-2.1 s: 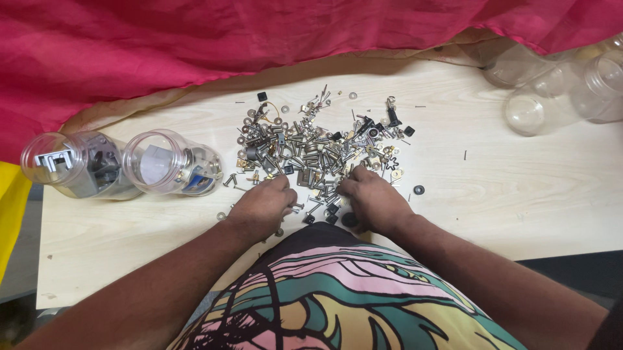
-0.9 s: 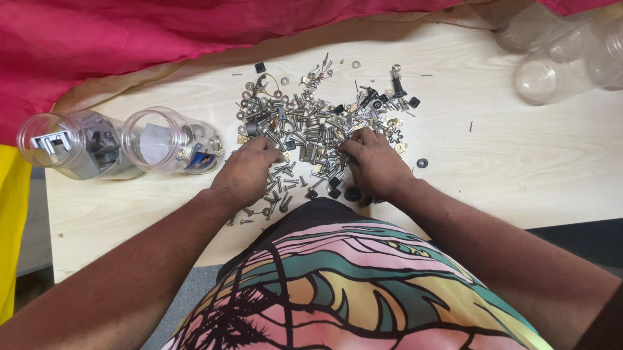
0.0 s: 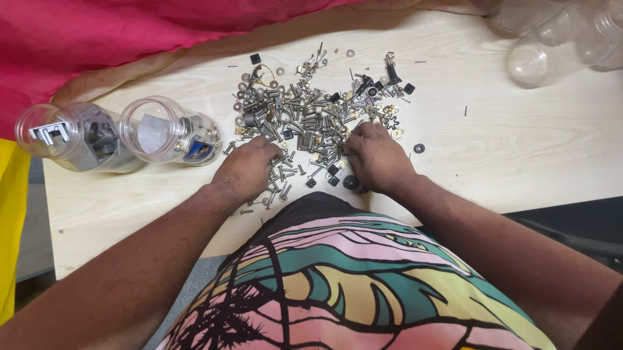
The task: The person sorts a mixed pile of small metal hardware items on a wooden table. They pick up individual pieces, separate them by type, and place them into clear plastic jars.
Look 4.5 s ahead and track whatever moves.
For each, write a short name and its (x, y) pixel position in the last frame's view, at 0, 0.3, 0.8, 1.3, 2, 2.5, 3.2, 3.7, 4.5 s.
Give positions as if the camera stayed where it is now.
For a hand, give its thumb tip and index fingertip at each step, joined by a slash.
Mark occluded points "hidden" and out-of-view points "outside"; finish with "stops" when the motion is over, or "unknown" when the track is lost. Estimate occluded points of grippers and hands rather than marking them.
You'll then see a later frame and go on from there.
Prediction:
left hand: (265, 166)/(279, 156) (271, 167)/(279, 157) (276, 181)/(282, 159) (273, 185)/(282, 162) (274, 181)/(281, 162) (276, 181)/(283, 160) (280, 183)/(286, 161) (276, 173)/(274, 172) (230, 130)/(234, 115)
right hand: (351, 158)/(348, 152) (341, 186)/(322, 152) (340, 173)/(328, 157) (339, 167)/(332, 158) (337, 173)/(334, 156) (331, 181)/(331, 155) (333, 184)/(324, 154) (335, 151)/(339, 146) (331, 177)/(340, 130)

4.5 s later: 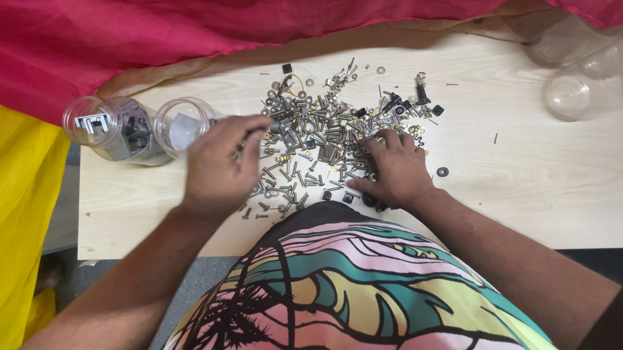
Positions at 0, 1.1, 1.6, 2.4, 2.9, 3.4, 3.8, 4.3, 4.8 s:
gray metal cylinder: (276, 127) (276, 127) (276, 136) (275, 146) (278, 158) (280, 158) (284, 151) hidden hidden
long black plastic piece: (422, 93) (422, 93) (422, 93) (418, 130) (425, 173) (426, 184) (420, 169) (433, 153) (445, 138)
bent metal rod: hidden hidden hidden hidden (412, 170) (416, 183) (410, 169) (402, 149) (432, 132)
left hand: (259, 135)/(265, 122) (244, 138)/(246, 128) (290, 162)/(292, 128) (281, 154)/(284, 137) (287, 164)/(287, 153) (289, 164)/(292, 154) (292, 155)/(296, 141) (305, 145)/(299, 152) (299, 145)/(300, 138)
right hand: (353, 187)/(365, 141) (382, 162)/(384, 143) (396, 133)/(398, 119) (403, 135)/(412, 134) (395, 182)/(409, 184) (407, 188)/(415, 183) (401, 167)/(410, 153) (395, 154)/(401, 153) (422, 135)/(430, 140)

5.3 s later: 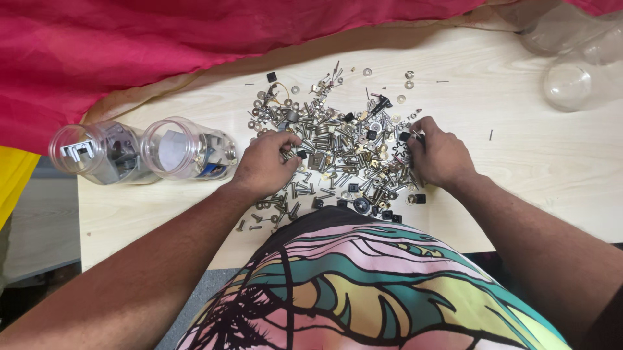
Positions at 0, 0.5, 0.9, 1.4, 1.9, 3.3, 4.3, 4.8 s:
long black plastic piece: (424, 140) (412, 145) (394, 157) (358, 159) (318, 161) (168, 130) (205, 122) (221, 118)
bent metal rod: (417, 135) (408, 140) (402, 134) (357, 138) (307, 149) (177, 127) (176, 142) hidden
left hand: (299, 161)/(299, 144) (300, 174)/(298, 159) (293, 170)/(293, 163) (295, 157)/(306, 160) (297, 149)/(317, 158) (195, 110)/(189, 131) (201, 149)/(176, 146) (243, 109)/(224, 119)
right hand: (412, 140)/(418, 131) (399, 147)/(408, 138) (390, 138)/(387, 145) (343, 151)/(339, 152) (317, 174)/(309, 160) (395, 190)/(387, 184) (370, 166)/(365, 164) (388, 173)/(382, 170)

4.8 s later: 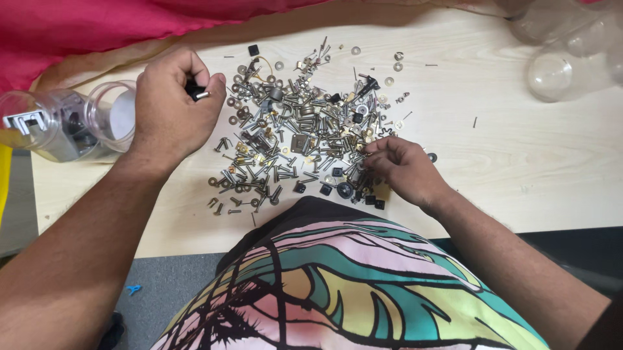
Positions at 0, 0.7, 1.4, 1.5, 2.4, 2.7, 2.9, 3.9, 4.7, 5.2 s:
clear plastic jar: (584, 61) (584, 61) (578, 52) (544, 45) (291, 152) (280, 140) (265, 126) (488, 56) (492, 61) (492, 61)
long black plastic piece: (195, 90) hidden hidden hidden (285, 119) (277, 119) (308, 112) (470, 76) stops
left hand: (221, 80)/(200, 91) (263, 141)/(266, 124) (280, 153)/(255, 169) (276, 143)/(254, 164) (316, 106)/(299, 109) (301, 109)/(293, 106) (284, 117)/(277, 109) (238, 181)/(235, 160) (252, 192)/(246, 178) (258, 174)/(256, 167)
right hand: (373, 157)/(367, 154) (378, 184)/(398, 142) (559, 60)/(579, 56) (530, 65)/(543, 63) (301, 159)/(298, 147) (294, 146)/(294, 135) (288, 144)/(291, 132) (497, 66)/(522, 54) (365, 189)/(366, 158) (340, 195)/(338, 175)

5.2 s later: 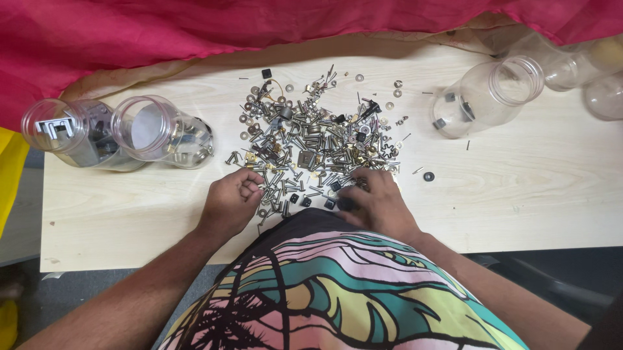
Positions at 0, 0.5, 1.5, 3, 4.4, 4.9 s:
left hand: (263, 192)/(261, 184) (268, 182)/(268, 175) (278, 203)/(275, 175) (274, 197)/(278, 186) (258, 214)/(261, 196) (259, 201)/(257, 183)
right hand: (342, 215)/(341, 196) (355, 200)/(343, 180) (350, 197)/(349, 172) (364, 182)/(367, 172) (355, 201)/(336, 183) (355, 180)/(357, 145)

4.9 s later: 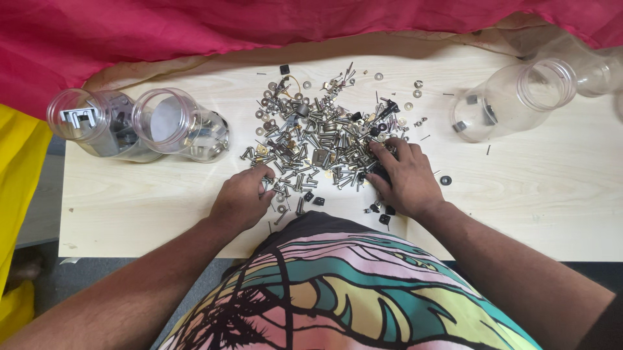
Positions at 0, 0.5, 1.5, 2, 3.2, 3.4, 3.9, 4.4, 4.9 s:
left hand: (273, 195)/(270, 177) (275, 184)/(273, 183) (273, 181)/(274, 167) (271, 175)/(270, 151) (290, 168)/(280, 162) (294, 167)/(288, 164) (302, 169)/(293, 164) (289, 197)/(279, 189) (285, 179)/(287, 185)
right hand: (370, 178)/(373, 143) (383, 151)/(380, 144) (361, 162)/(358, 154) (351, 180)/(347, 165) (350, 185)/(350, 135) (350, 187)/(343, 156) (336, 191)/(324, 167) (360, 170)/(360, 161) (369, 159)/(372, 148)

